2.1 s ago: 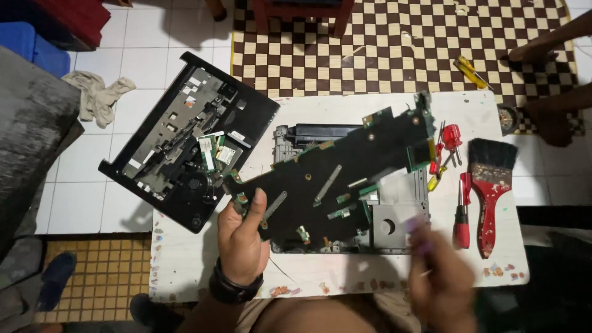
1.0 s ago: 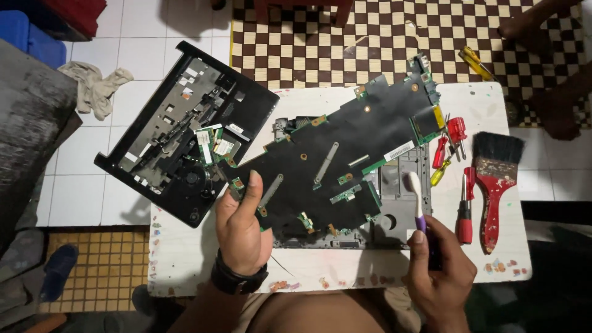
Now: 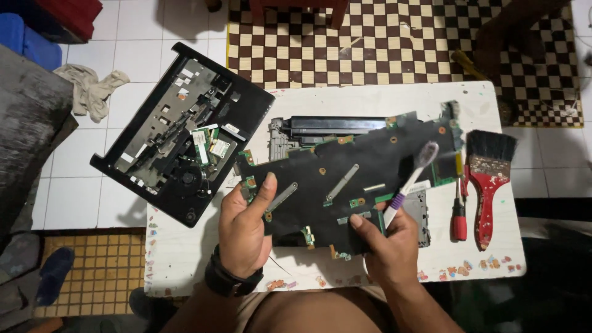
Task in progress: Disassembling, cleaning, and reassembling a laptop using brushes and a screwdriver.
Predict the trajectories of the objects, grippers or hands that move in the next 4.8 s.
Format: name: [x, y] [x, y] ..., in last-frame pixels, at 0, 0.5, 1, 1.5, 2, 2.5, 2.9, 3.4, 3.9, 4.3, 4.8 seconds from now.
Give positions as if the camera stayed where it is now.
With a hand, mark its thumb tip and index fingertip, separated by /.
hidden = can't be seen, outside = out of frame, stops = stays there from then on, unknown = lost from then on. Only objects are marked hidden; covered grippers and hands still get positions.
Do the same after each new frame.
black and green laptop motherboard: [347, 180] [351, 182] [353, 184] [344, 177] [342, 175] [352, 169] [350, 162] [354, 162] [332, 144] [174, 123] [177, 135]
white and purple toothbrush: [399, 199] [401, 204] [402, 207] [398, 212] [397, 231] [401, 228] [384, 221] [390, 222] [398, 225] [402, 225] [395, 227]
left hand: [269, 182]/[280, 175] [271, 180]/[282, 173] [272, 180]/[283, 175] [264, 174]/[277, 167] [260, 167]/[273, 165] [273, 156]/[281, 154] [272, 148]/[280, 147] [279, 149]/[287, 146] [241, 151]/[249, 144] [88, 163]/[103, 155] [106, 174]/[118, 174]
right hand: [357, 223]/[368, 215] [360, 230]/[367, 216] [360, 233]/[366, 214] [385, 248]/[369, 212] [364, 252]/[368, 246] [371, 248]/[371, 242] [348, 242]/[360, 249] [349, 235]/[350, 243] [367, 243]/[363, 228] [381, 236]/[367, 229] [369, 237]/[361, 234]

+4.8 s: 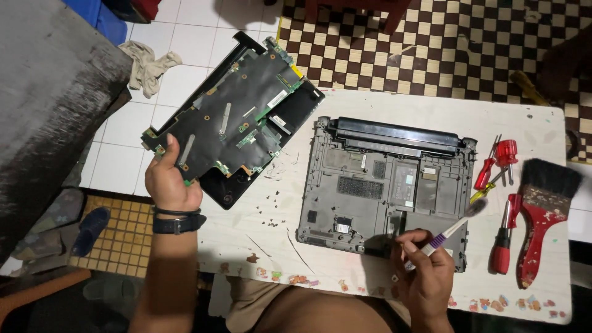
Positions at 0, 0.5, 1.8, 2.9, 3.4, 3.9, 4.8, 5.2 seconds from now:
black and green laptop motherboard: [229, 115] [230, 118] [232, 119] [241, 120] stops
white and purple toothbrush: [438, 240] [438, 242] [428, 229] [460, 217] [463, 216] [453, 207] [515, 214] [506, 211]
left hand: [166, 141]/[175, 142] [177, 142]/[176, 140] [198, 150]/[158, 150] [343, 251]/[341, 230] [340, 250]/[340, 233] [340, 250]/[340, 233] [329, 252]/[330, 235] [330, 251]/[331, 236]
right hand: [407, 246]/[399, 241] [406, 247]/[399, 243] [428, 250]/[426, 230] [465, 239]/[475, 220] [476, 242]/[473, 215] [465, 228]/[463, 208] [515, 244]/[531, 215] [498, 233]/[517, 212]

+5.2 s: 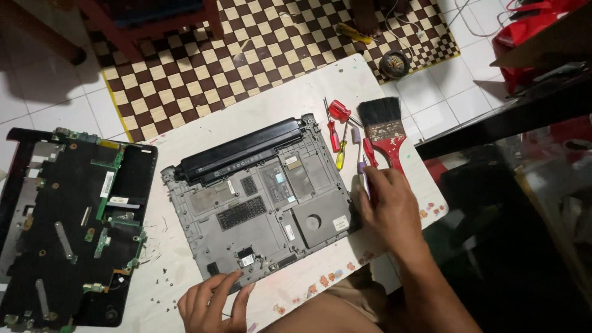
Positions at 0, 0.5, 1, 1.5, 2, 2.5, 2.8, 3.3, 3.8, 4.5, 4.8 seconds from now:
screwdriver with thick red and black handle: [373, 191] [374, 190] [402, 197] [308, 251] [266, 257] [246, 264] [233, 263] [221, 276] [212, 281] stops
left hand: [248, 290]/[240, 276] [250, 290]/[241, 275] [248, 289]/[238, 275] [247, 287]/[233, 274] [240, 291]/[229, 275] [232, 298]/[226, 275] [220, 291]/[213, 264] [212, 289]/[215, 284] [212, 286]/[219, 285] [226, 276]/[218, 279] [212, 287]/[212, 280]
right hand: [362, 193]/[364, 168] [372, 196]/[385, 201] [402, 197]/[411, 197] [311, 260]/[314, 242] [264, 265]/[262, 246] [246, 275]/[238, 258] [233, 273]/[230, 261] [222, 291]/[211, 260] [229, 285]/[200, 275] [231, 297]/[204, 297] [242, 281]/[204, 290]

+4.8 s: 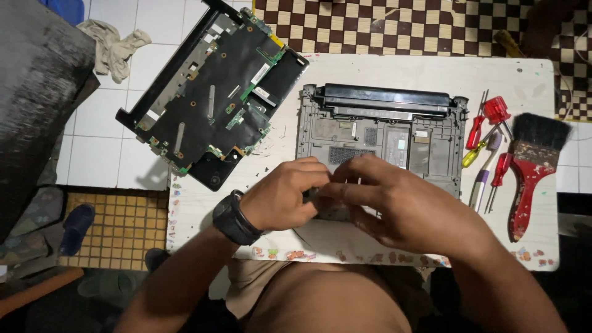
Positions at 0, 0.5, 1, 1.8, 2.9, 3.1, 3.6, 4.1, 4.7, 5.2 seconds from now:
screwdriver with thick red and black handle: [333, 192] [334, 192] [341, 189] [335, 184] [338, 178] [344, 176] [336, 174] [298, 192] [325, 185] [375, 179]
left hand: [320, 201]/[324, 195] [330, 202]/[331, 190] [334, 205]/[332, 190] [322, 196]/[333, 186] [336, 196]/[325, 191] [339, 194]/[332, 187] [269, 172]/[275, 160] [260, 199]/[261, 190] [264, 189]/[264, 183] [275, 190]/[274, 182]
right hand: [357, 207]/[324, 197] [350, 205]/[323, 189] [331, 202]/[343, 170] [351, 208]/[322, 172] [341, 190]/[328, 167] [344, 183]/[337, 162] [361, 181]/[366, 173] [326, 206]/[331, 200] [353, 199]/[358, 193] [405, 195]/[411, 190]

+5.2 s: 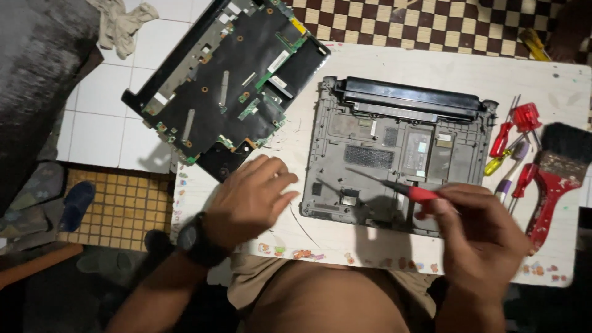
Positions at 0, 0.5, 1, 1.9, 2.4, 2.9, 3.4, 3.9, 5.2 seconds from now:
white and purple toothbrush: [503, 187] [503, 187] [503, 187] [503, 187] [510, 187] [527, 200] [422, 253] [416, 266] [420, 243]
screwdriver with thick red and black handle: [412, 192] [487, 217] [589, 234] [534, 227] [528, 224] [522, 222] stops
small circuit module with white label: [350, 199] [356, 200] [364, 201] [366, 202] [365, 207] [368, 219] [372, 223] stops
left hand: [294, 190]/[294, 182] [352, 206]/[346, 199] [357, 208]/[360, 200] [361, 209]/[363, 196] [359, 222]/[365, 209] [358, 223]/[374, 216] [366, 225]/[379, 223] [366, 232]/[379, 231] [366, 224]/[381, 225]
right hand: [435, 207]/[442, 203] [531, 218]/[513, 225] [557, 254]/[584, 262] [528, 226]/[537, 214] [501, 197]/[516, 208] [527, 214]/[540, 222] [427, 272]/[437, 271] [420, 288]/[415, 269] [419, 268]/[424, 248]

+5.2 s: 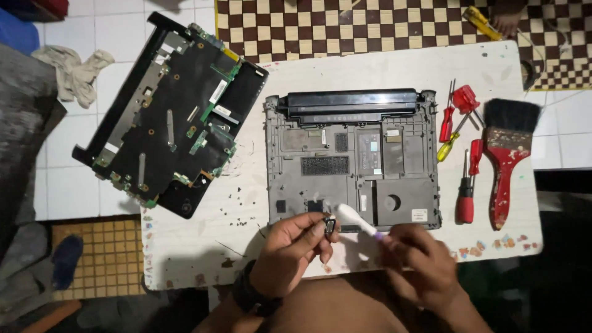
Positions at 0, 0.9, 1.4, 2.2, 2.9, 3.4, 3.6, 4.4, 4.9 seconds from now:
white and purple toothbrush: [379, 237] [380, 225] [373, 237] [390, 207] [390, 244] [379, 242] [373, 248] [391, 231] [391, 243]
small circuit module with white label: [330, 225] [335, 225] [331, 221] [344, 234] [339, 214] [338, 217] [337, 217] [340, 214] [334, 218]
left hand: [322, 229]/[338, 227] [326, 232]/[338, 228] [326, 229]/[331, 219] [339, 246]/[339, 235] [336, 220]/[342, 214] [330, 220]/[337, 222] [330, 219]/[338, 220] [332, 221]/[340, 219] [324, 234]/[329, 217]
right hand: [383, 261]/[382, 241] [390, 256]/[393, 256] [384, 264]/[383, 250] [366, 222]/[370, 218] [396, 256]/[378, 239] [379, 250]/[371, 241] [376, 256]/[370, 240] [391, 239]/[380, 226] [396, 255]/[385, 250]

